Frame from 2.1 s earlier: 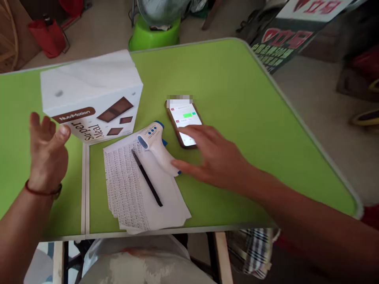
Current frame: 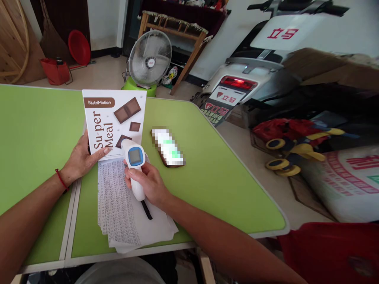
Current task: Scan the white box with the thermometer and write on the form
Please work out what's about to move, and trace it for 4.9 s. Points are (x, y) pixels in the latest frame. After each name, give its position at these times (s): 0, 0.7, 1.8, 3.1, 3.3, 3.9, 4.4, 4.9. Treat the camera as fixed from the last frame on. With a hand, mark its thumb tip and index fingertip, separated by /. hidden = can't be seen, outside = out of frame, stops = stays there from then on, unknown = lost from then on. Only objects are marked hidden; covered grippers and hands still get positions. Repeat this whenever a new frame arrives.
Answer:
white NutriMotion Super Meal box: (115, 124) (114, 123) (109, 117) stops
white and blue infrared thermometer: (135, 165) (137, 164) (147, 157) stops
black pen: (142, 201) (142, 201) (142, 201) (163, 183) (160, 185) (148, 180) stops
left hand: (110, 148)/(105, 139) (109, 149)/(102, 137) (89, 145)/(74, 128) (109, 164)/(109, 158) (109, 165)/(108, 159) (111, 167)/(109, 161) stops
right hand: (126, 169)/(128, 177) (127, 169)/(130, 176) (140, 169)/(144, 161) (132, 180)/(130, 176) (132, 180)/(129, 177) (125, 179)/(121, 176) stops

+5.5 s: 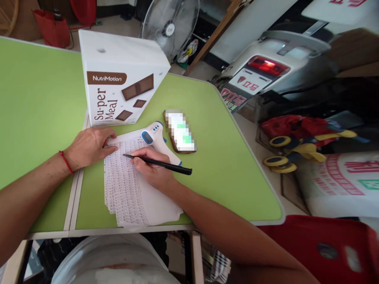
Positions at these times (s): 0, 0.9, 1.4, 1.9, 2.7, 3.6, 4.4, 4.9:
white NutriMotion Super Meal box: (122, 80) (122, 80) (122, 80) (128, 84) (136, 89) (134, 88) (124, 81) (118, 80)
white and blue infrared thermometer: (157, 140) (157, 140) (157, 140) (156, 137) (152, 149) (149, 145) (149, 137) (150, 134)
black pen: (158, 163) (161, 162) (148, 174) (140, 173) stops
left hand: (115, 147)/(113, 140) (115, 147)/(113, 139) (113, 127)/(110, 126) unknown
right hand: (133, 159)/(129, 158) (136, 158)/(133, 157) (139, 159)/(127, 156) (149, 147)/(159, 133) (145, 157)/(140, 160) (140, 151)/(137, 154) (143, 148)/(145, 138) (148, 147)/(153, 135)

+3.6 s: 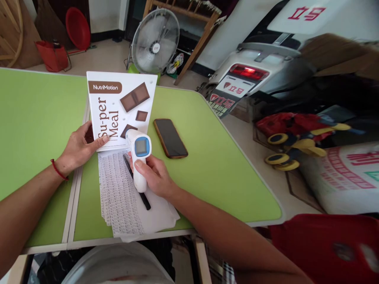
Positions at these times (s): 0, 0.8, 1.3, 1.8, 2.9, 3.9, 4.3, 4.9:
white NutriMotion Super Meal box: (121, 109) (113, 103) stops
white and blue infrared thermometer: (139, 155) (141, 148) (143, 145) stops
black pen: (136, 183) (136, 183) (136, 183) (137, 181) (156, 173) stops
left hand: (114, 138)/(106, 127) (103, 135)/(84, 111) (100, 140)/(84, 112) (109, 157)/(81, 111) (113, 161)/(87, 121) (108, 162)/(86, 123) stops
right hand: (132, 162)/(131, 164) (137, 158)/(139, 148) (142, 156)/(147, 145) (131, 176)/(124, 168) (129, 169)/(129, 166) (130, 168)/(129, 169) stops

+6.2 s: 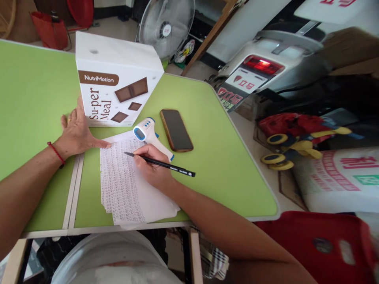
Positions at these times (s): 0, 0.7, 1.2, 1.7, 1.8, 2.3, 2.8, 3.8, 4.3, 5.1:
white NutriMotion Super Meal box: (117, 81) (117, 81) (117, 81) (117, 81) (117, 81) (117, 81) (117, 81) (115, 82) (120, 87) (128, 96)
white and blue infrared thermometer: (150, 136) (150, 136) (150, 136) (150, 136) (150, 136) (150, 136) (150, 136) (148, 134) (148, 128) (144, 146)
black pen: (160, 163) (156, 164) (156, 164) (157, 164) (158, 164) (159, 163) (159, 163) (141, 177) stops
left hand: (109, 149)/(87, 106) (109, 149)/(86, 107) (110, 149)/(87, 105) (111, 149)/(87, 106) (111, 150)/(87, 107) (111, 150)/(87, 105) (112, 149)/(90, 102) (112, 131)/(83, 86) unknown
right hand: (134, 157)/(134, 158) (132, 160)/(132, 161) (132, 160)/(132, 162) (133, 159)/(133, 160) (133, 159)/(133, 161) (135, 158)/(135, 161) (136, 158)/(136, 161) (146, 148)/(141, 136) (147, 143)/(152, 124) (130, 154)/(131, 153)

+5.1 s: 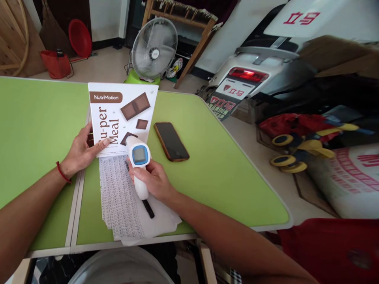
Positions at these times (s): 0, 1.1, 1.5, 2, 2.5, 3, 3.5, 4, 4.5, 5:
white NutriMotion Super Meal box: (123, 118) (122, 117) (122, 117) (122, 116) (119, 113) (116, 110) stops
white and blue infrared thermometer: (139, 162) (139, 161) (140, 161) (140, 159) (144, 152) (146, 155) stops
black pen: (140, 190) (140, 190) (140, 190) (140, 190) (140, 190) (141, 188) (155, 181) (153, 176) stops
left hand: (112, 141)/(106, 125) (115, 148)/(107, 126) (117, 148)/(108, 127) (114, 146)/(104, 121) unknown
right hand: (128, 169)/(129, 168) (130, 167)/(131, 169) (131, 168)/(132, 170) (133, 169)/(135, 161) (142, 160)/(145, 151) (135, 179)/(127, 174) (142, 168)/(131, 172) (130, 173)/(129, 173) stops

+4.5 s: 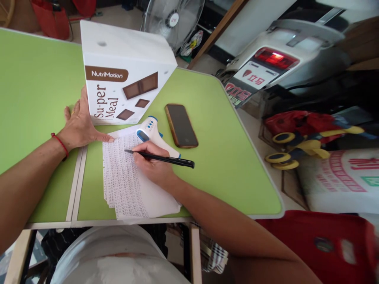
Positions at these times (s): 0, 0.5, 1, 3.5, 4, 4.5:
white NutriMotion Super Meal box: (126, 77) (126, 77) (126, 77) hidden (107, 57) (128, 92)
white and blue infrared thermometer: (154, 136) (154, 136) (154, 136) (150, 132) (169, 134) (151, 146)
black pen: (160, 158) (161, 158) (161, 158) (143, 172) stops
right hand: (134, 154)/(133, 155) (135, 154)/(134, 155) (137, 154)/(135, 155) (149, 141)/(155, 128) (150, 155)/(153, 145) (136, 158)/(136, 154)

